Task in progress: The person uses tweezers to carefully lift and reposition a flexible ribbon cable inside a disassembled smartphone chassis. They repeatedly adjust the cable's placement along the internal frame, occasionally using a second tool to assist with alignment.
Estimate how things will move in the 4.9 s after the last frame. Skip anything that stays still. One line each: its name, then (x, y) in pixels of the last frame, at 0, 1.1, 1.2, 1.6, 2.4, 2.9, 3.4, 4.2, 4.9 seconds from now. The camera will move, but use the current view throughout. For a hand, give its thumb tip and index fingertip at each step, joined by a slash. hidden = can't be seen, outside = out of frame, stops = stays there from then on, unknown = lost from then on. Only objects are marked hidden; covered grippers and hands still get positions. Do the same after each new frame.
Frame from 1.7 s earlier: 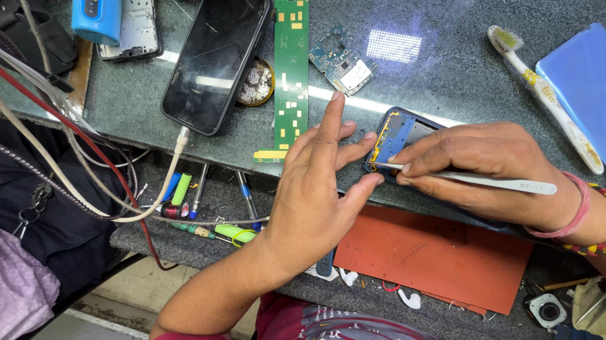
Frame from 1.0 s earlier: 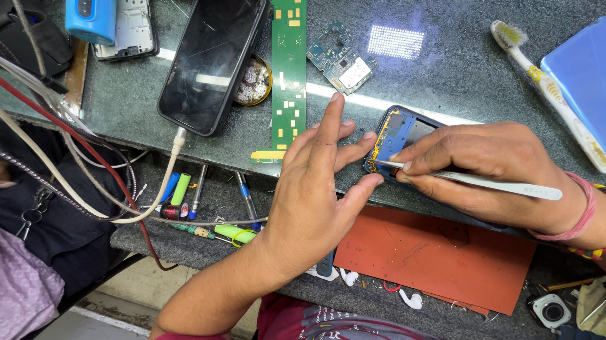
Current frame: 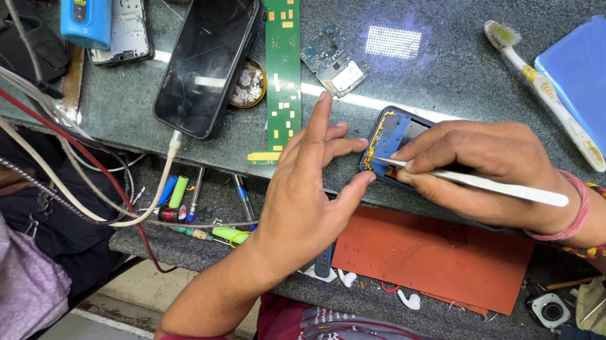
silver tweezers: (473, 180) (462, 180) (462, 180) (461, 185) (470, 181) (474, 173) stops
black smartphone: (207, 62) (207, 62) (207, 62) (207, 62) (207, 62) (207, 62) (207, 62) (168, 47) (170, 46)
left hand: (367, 178)/(320, 91) (366, 176)/(322, 92) (366, 176)/(322, 92) (366, 176)/(324, 92) (363, 170)/(321, 90) (359, 163)/(325, 79) (363, 154)/(365, 95) (216, 43)/outside (219, 43)/outside
right hand: (415, 182)/(417, 170) (413, 188)/(409, 174) (412, 188)/(408, 174) (413, 189)/(407, 174) (413, 183)/(418, 170) (413, 173)/(421, 163) (413, 169)/(421, 159) (414, 174)/(423, 166) (416, 176)/(422, 168)

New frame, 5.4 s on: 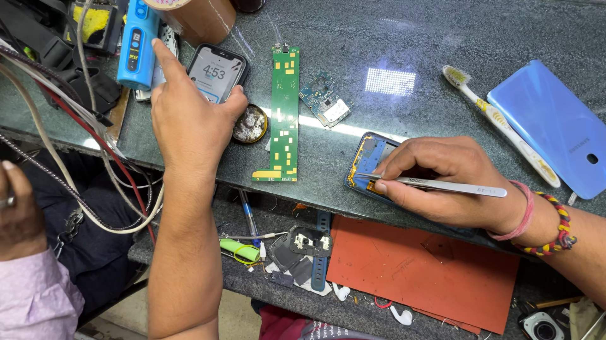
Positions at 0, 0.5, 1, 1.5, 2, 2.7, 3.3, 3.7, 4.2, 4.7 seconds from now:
silver tweezers: (433, 183) (431, 183) (431, 183) (431, 184) (441, 174) (430, 182) (431, 185) (432, 185) (404, 215) (414, 213)
small round flux tin: (248, 124) (248, 124) (248, 124) (247, 116) (248, 96) (253, 111) stops
left hand: (238, 94)/(150, 43) (246, 99)/(235, 62) (237, 107)/(221, 83) (234, 95)/(173, 52) (231, 90)/(171, 45) (357, 202)/(352, 117) (362, 200)/(347, 107) stops
right hand: (387, 189)/(390, 183) (385, 190)/(388, 184) (385, 188)/(388, 180) (385, 191)/(388, 183) (392, 175)/(397, 167) (385, 190)/(388, 178) (391, 192)/(390, 183) (392, 192)/(390, 183) (393, 211)/(370, 196) (393, 211)/(371, 196)

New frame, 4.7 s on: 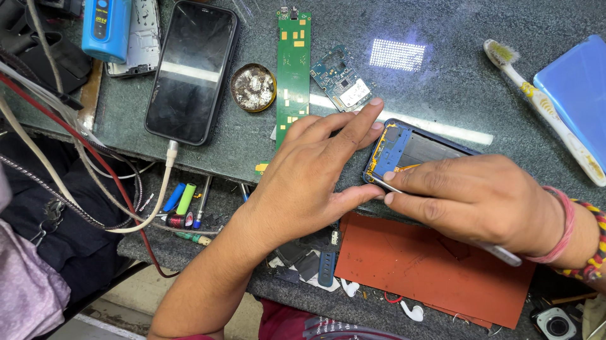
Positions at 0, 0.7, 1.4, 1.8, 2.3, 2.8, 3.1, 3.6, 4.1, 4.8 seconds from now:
silver tweezers: (444, 218) (428, 224) (456, 229) (454, 218) (435, 225) (434, 225) (444, 222) (449, 224) (455, 222) (456, 206)
left hand: (380, 198)/(377, 93) (355, 175)/(373, 158) (354, 172)/(373, 158) (356, 171)/(371, 155) (352, 171)/(371, 160) (350, 174)/(369, 162) (357, 169)/(368, 156) (351, 169)/(361, 155) (343, 154)/(343, 154) (368, 200)/(378, 139)
right hand: (417, 212)/(393, 196) (414, 213)/(386, 197) (411, 209)/(404, 199) (411, 204)/(402, 194) (415, 219)/(389, 200) (418, 219)/(389, 201) (412, 206)/(398, 201) (412, 205)/(399, 198) (410, 200)/(403, 192) (403, 201)/(404, 188)

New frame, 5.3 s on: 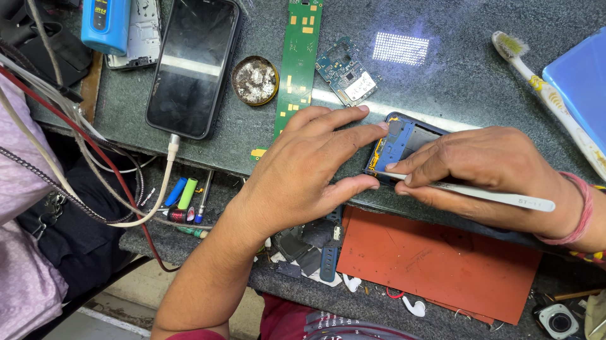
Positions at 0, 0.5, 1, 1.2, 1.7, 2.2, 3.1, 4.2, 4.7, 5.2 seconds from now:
silver tweezers: (464, 190) (468, 188) (470, 184) (491, 180) (496, 165) (498, 164) (470, 178) (467, 171) (485, 164) (470, 182)
left hand: (373, 188)/(381, 128) (373, 188)/(381, 128) (367, 186)/(369, 161) (366, 183)/(369, 169) (372, 178)/(366, 162) (359, 173)/(372, 161) (361, 180)/(356, 157) (363, 180)/(365, 159) (364, 174)/(367, 165) (360, 183)/(373, 143)
right hand: (416, 198)/(414, 188) (419, 193)/(418, 185) (417, 193)/(420, 182) (426, 179)/(445, 174) (434, 172)/(448, 167) (435, 169)/(449, 166) (415, 184)/(419, 176) (415, 186)/(423, 179) (424, 173)/(438, 168) (419, 192)/(424, 186)

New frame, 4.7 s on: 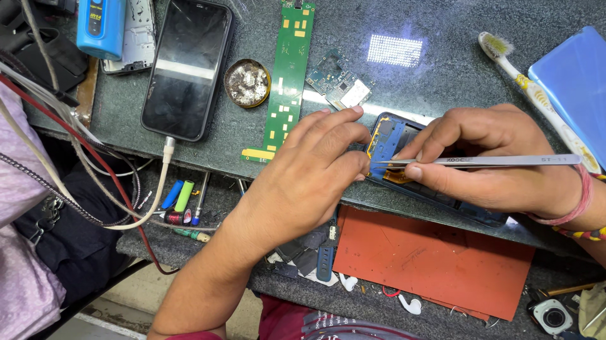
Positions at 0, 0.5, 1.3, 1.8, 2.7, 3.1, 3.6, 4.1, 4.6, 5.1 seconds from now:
silver tweezers: (476, 161) (462, 179) (464, 177) (466, 172) (466, 174) (461, 175) (466, 173) (462, 171) (456, 177) (456, 177)
left hand: (359, 173)/(361, 164) (355, 182)/(367, 142) (358, 181)/(367, 162) (357, 181)/(368, 162) (357, 181)/(367, 162) (358, 180)/(368, 161) (358, 181)/(368, 162) (358, 182)/(366, 163) (357, 181)/(367, 162) (346, 173)/(367, 161)
right hand: (418, 172)/(431, 167) (413, 191)/(417, 184) (412, 191)/(417, 182) (412, 187)/(417, 180) (406, 189)/(414, 182) (410, 189)/(413, 183) (413, 189)/(418, 183) (410, 187)/(414, 181) (410, 192)/(409, 184) (411, 193)/(410, 182)

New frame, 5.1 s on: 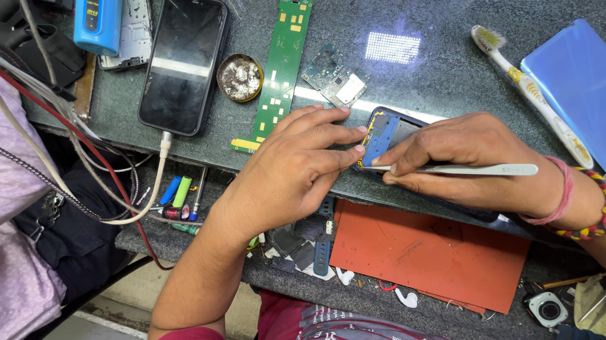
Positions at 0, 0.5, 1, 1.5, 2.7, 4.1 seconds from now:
silver tweezers: (450, 169) (452, 168) (444, 167) (477, 144) outside (430, 279)
blue disassembled phone chassis: (432, 164) (431, 164) (431, 165) (432, 166) (458, 170) (444, 173)
left hand: (341, 167)/(362, 155) (339, 168)/(360, 155) (340, 168)/(361, 157) (352, 178)/(362, 159) (389, 198)/(409, 136) (397, 202)/(406, 151)
right hand: (406, 185)/(404, 175) (405, 185)/(407, 177) (401, 180)/(399, 172) (418, 162)/(432, 156) (556, 215)/(572, 222) (501, 295)/(513, 282)

